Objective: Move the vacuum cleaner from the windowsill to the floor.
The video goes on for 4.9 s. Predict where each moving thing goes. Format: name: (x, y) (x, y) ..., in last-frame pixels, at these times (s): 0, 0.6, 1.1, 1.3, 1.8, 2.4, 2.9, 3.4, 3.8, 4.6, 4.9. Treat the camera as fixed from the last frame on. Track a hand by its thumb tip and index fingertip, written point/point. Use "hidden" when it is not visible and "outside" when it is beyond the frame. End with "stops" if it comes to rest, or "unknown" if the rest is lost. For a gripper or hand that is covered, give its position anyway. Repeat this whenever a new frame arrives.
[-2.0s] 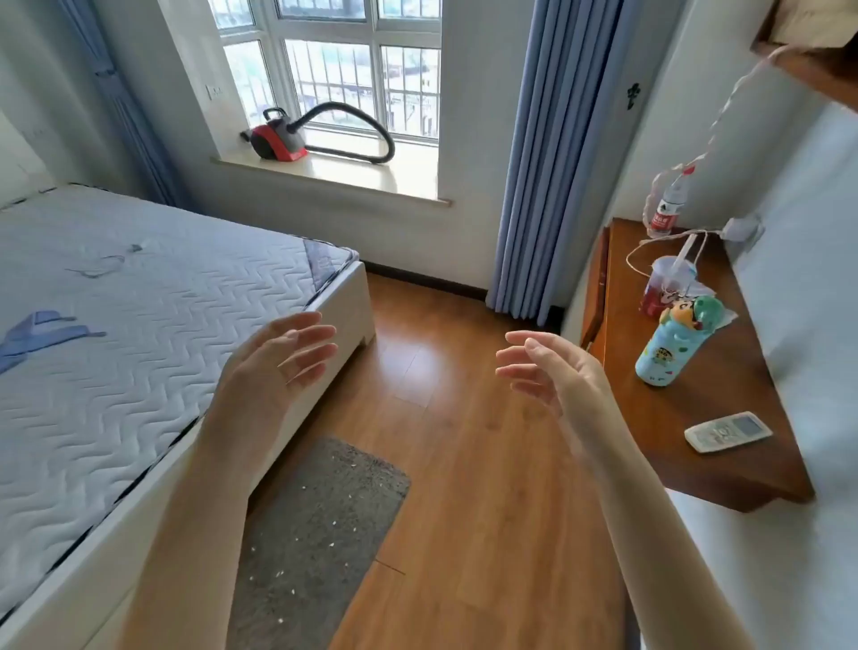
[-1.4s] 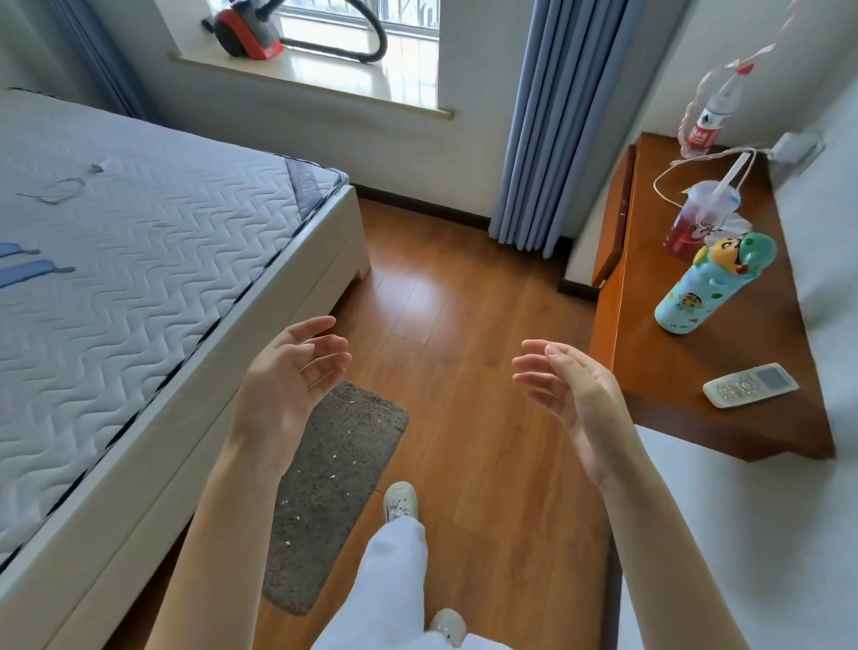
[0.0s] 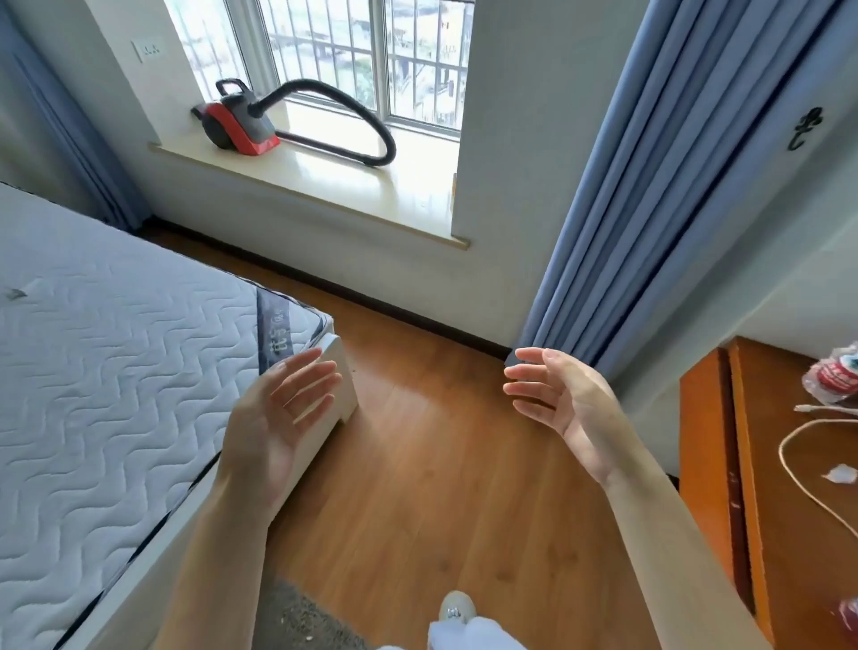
left hand: (286, 362)/(322, 349) (284, 232)/(310, 225) (272, 183)/(291, 179) (281, 164)/(297, 159) (273, 82)/(276, 99) (209, 88)/(220, 83) (171, 83)/(180, 77) (157, 52)/(167, 49) (155, 51)/(166, 49) (186, 49)/(195, 49) (218, 69)/(223, 88)
right hand: (542, 351)/(514, 353) (446, 223)/(428, 223) (413, 169)/(398, 170) (402, 145)/(390, 147) (371, 96)/(361, 98) (294, 71)/(284, 73) (247, 59)/(237, 61) (224, 39)/(216, 39) (218, 44)/(211, 42) (225, 44)/(219, 45) (243, 58)/(238, 59)

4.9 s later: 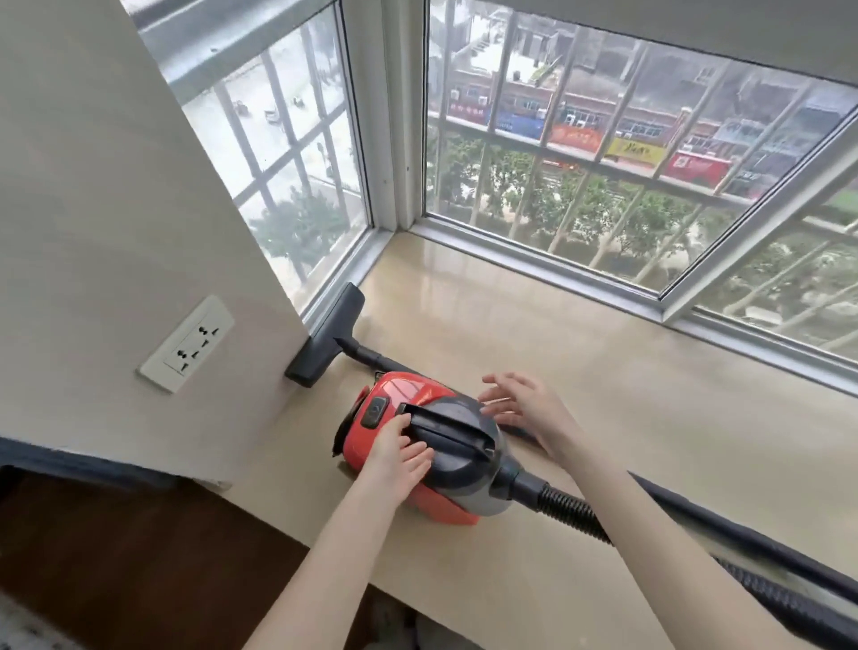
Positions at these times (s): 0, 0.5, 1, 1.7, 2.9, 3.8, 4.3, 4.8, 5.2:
red and grey vacuum cleaner: (426, 446) (426, 444) (426, 445) (425, 446) (432, 478) (514, 567) outside outside outside
black vacuum wand with floor nozzle: (389, 366) (389, 366) (444, 390) (448, 394) (474, 404) (630, 523) outside outside outside
left hand: (417, 415)/(416, 439) (441, 401)/(444, 401) (438, 394)/(443, 395) (427, 389)/(439, 399) (453, 436)/(460, 453) (567, 558)/(558, 570) outside outside outside
right hand: (495, 376)/(482, 385) (494, 395)/(486, 374) (488, 418)/(477, 395) (509, 442)/(517, 433) (556, 521)/(552, 502) outside outside outside outside

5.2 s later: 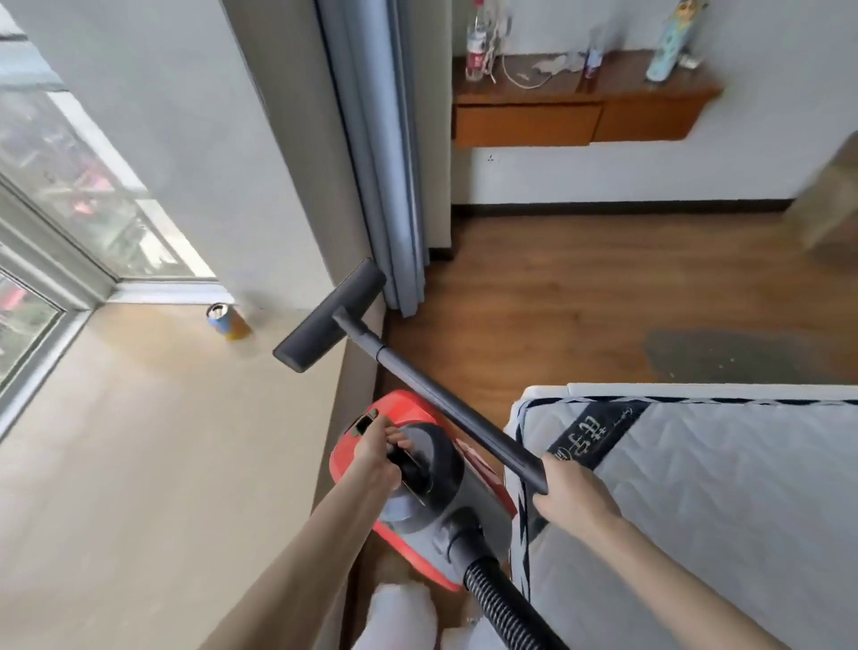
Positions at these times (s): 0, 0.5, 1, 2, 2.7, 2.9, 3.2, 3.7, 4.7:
red and grey vacuum cleaner: (420, 482) (419, 353) (461, 272) (541, 185) (584, 174) (598, 183) (596, 212) (594, 243) (604, 264)
black vacuum wand with floor nozzle: (436, 395) (470, 306) (519, 252) (588, 190) (637, 199) (640, 206) (635, 223) (632, 268) (646, 286)
left hand: (394, 418)/(383, 424) (419, 313)/(407, 308) (468, 243)/(460, 233) (549, 174)/(546, 165) (593, 169)/(593, 159) (601, 180)/(601, 172) (598, 209)/(598, 205) (594, 240)/(595, 237) (614, 263)/(613, 260)
right hand: (534, 488)/(538, 474) (518, 382)/(526, 376) (544, 310)/(552, 305) (588, 231)/(593, 229) (612, 231)/(621, 229) (622, 233)/(628, 235) (620, 252)/(624, 254) (609, 290)/(614, 294) (624, 317)/(630, 318)

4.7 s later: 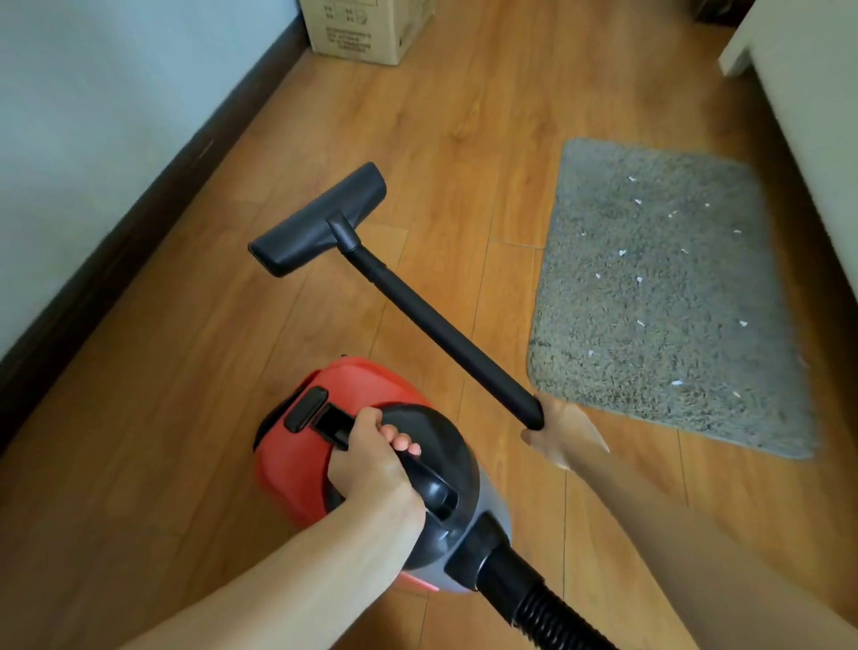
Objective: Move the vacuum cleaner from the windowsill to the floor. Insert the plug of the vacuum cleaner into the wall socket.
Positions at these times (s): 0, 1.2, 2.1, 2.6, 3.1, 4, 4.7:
red and grey vacuum cleaner: (379, 472) (382, 471) (384, 469) (391, 473) (341, 496) outside (180, 648)
black vacuum wand with floor nozzle: (429, 322) (425, 316) (322, 287) stops
left hand: (382, 417)/(378, 426) (379, 403)/(389, 430) (328, 444)/(338, 383) (364, 443)/(352, 433) (264, 497)/(280, 459) outside outside
right hand: (527, 433)/(528, 413) (502, 416)/(515, 387) (387, 439)/(388, 429) (370, 462)/(367, 442) (285, 508)/(255, 484) outside outside

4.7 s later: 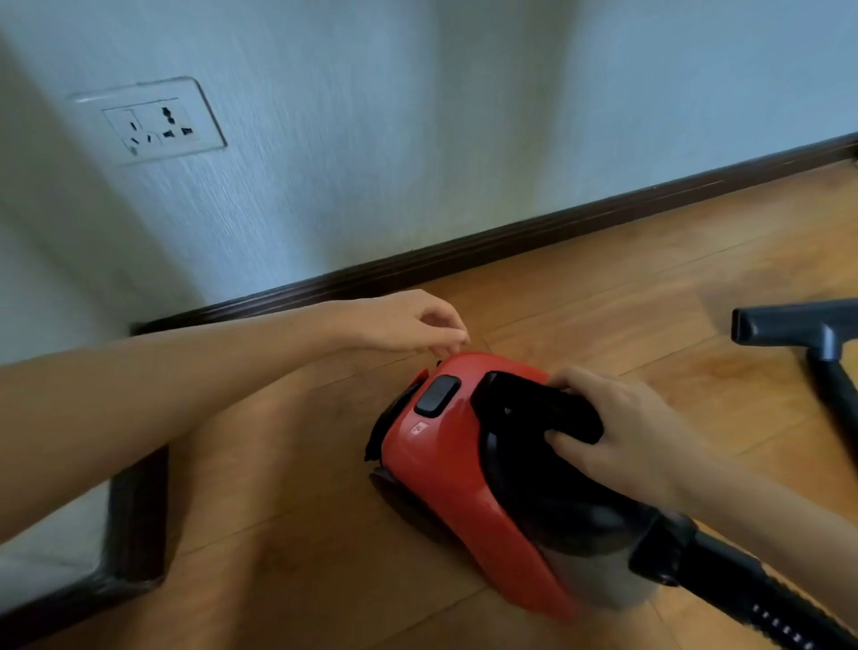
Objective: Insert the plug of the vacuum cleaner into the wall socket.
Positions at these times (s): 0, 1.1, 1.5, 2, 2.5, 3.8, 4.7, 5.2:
red and grey vacuum cleaner: (509, 476) (440, 386) stops
black power plug with cord: hidden (439, 366) (435, 346) (370, 327) (278, 266) (132, 130) (185, 140) (181, 140)
left hand: (468, 334)/(473, 343) (433, 346)/(439, 381) (448, 363)/(443, 372) (373, 356)/(383, 355) (300, 286)/(313, 280) (148, 151)/(169, 167) (196, 156)/(215, 170) (183, 156)/(203, 164)
right hand: (540, 426)/(529, 393) (429, 343)/(440, 359) (443, 332)/(452, 341) (428, 317)/(431, 327) (430, 321)/(430, 326) (343, 264)/(335, 261) (372, 257)/(357, 255) (376, 263)/(360, 255)

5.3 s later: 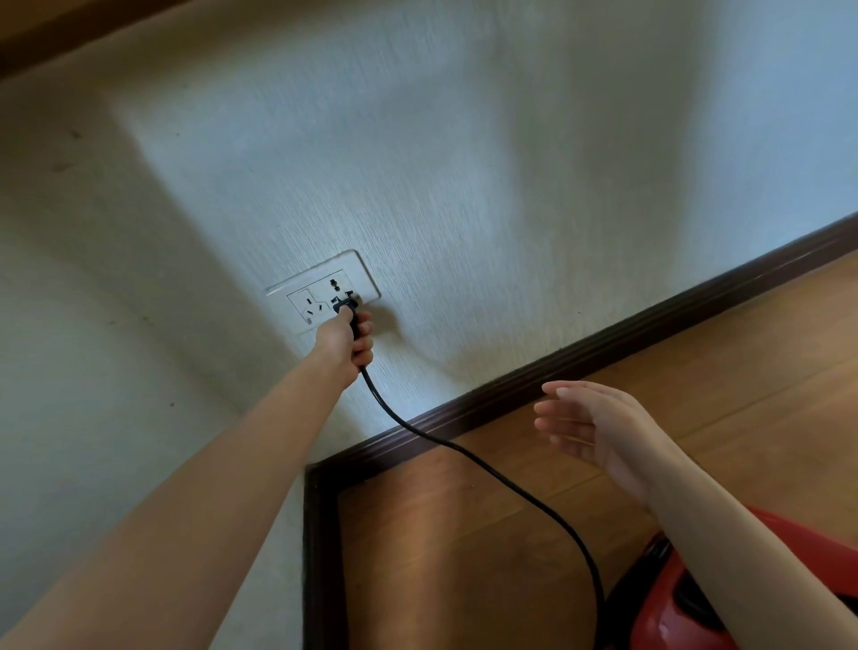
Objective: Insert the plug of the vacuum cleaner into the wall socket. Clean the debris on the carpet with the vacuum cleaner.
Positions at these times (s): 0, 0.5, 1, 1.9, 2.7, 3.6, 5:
left hand: (348, 311)/(367, 319) (345, 301)/(359, 313) (350, 298)/(358, 309) (352, 300)/(357, 319) (367, 348)/(367, 339) unknown
right hand: (560, 394)/(539, 388) (565, 397)/(547, 391) (563, 406)/(546, 399) (556, 417)/(541, 408) (597, 409)/(573, 406) unknown

